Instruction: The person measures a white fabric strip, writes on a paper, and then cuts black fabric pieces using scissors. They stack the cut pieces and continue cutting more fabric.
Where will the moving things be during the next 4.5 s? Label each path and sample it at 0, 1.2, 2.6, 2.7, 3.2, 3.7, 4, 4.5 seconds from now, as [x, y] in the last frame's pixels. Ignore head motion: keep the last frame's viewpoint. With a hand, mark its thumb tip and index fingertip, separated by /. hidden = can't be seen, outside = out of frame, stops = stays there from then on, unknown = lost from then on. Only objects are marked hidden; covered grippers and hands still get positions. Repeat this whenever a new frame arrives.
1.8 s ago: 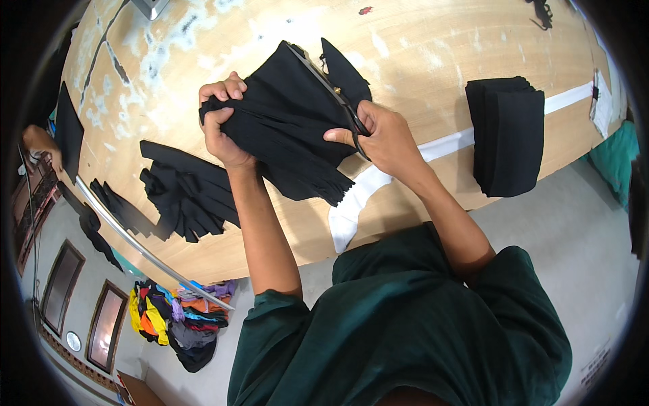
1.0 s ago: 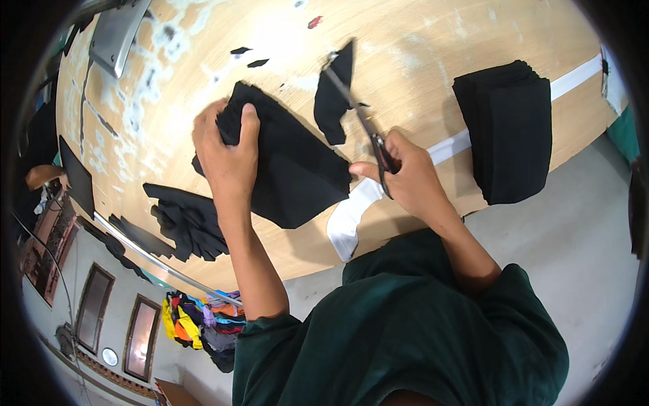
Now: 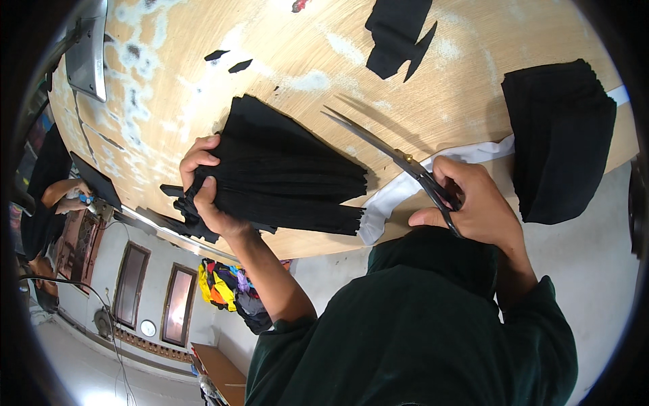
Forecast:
large tailor's scissors: [411, 165] [426, 5] [372, 85] stops
stack of black fabric pieces: [276, 171] [282, 157] [311, 168] [323, 183] [559, 331] [557, 151] [573, 144] [586, 176]
left hand: [210, 184]/[214, 156] [284, 175]/[247, 161] [300, 219]/[306, 172] [305, 228]/[314, 184] [507, 364]/[512, 316] [554, 215]/[519, 155] [565, 204]/[511, 136] [570, 237]/[538, 157]
right hand: [413, 228]/[450, 196] [409, 58]/[455, 26] [325, 191]/[346, 149] [335, 205]/[355, 159] [568, 345]/[599, 267] [583, 179]/[583, 123] [597, 184]/[593, 130] [608, 214]/[610, 154]

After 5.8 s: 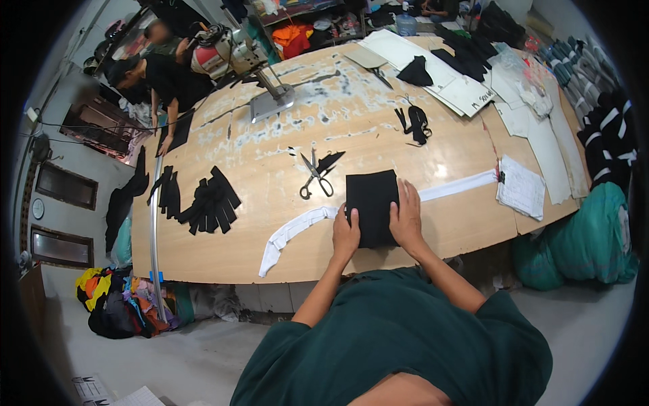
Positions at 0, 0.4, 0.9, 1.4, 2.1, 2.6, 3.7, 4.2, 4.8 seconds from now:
electric fabric cutting machine: [243, 63] [243, 63] [243, 63] [243, 63] [243, 63] [241, 64] [359, 29] [369, 24] [369, 24]
left hand: [353, 209]/[344, 203] [366, 206]/[362, 190] [336, 186]/[340, 167] [218, 147]/[222, 135] [213, 102]/[213, 99] [219, 91]/[220, 84] [324, 36]/[330, 42] [287, 74]/[279, 70] [276, 117]/[275, 114]
right hand: [391, 204]/[400, 183] [369, 202]/[371, 181] [309, 298]/[278, 286] outside [378, 127]/[386, 118] stops

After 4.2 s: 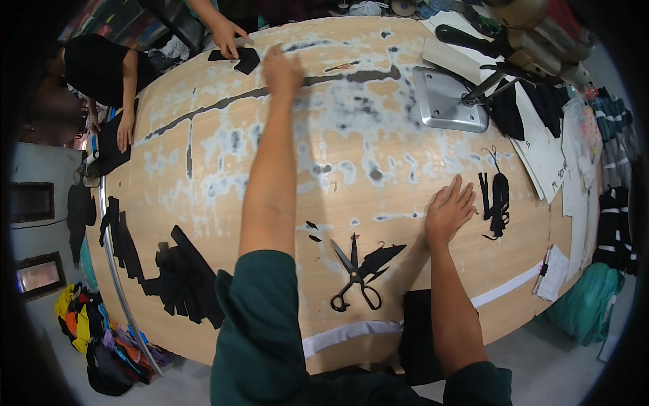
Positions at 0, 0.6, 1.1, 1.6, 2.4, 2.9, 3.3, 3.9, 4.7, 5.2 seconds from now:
left hand: [296, 53]/[281, 42] [275, 142]/[270, 133] [260, 261]/[256, 254] stops

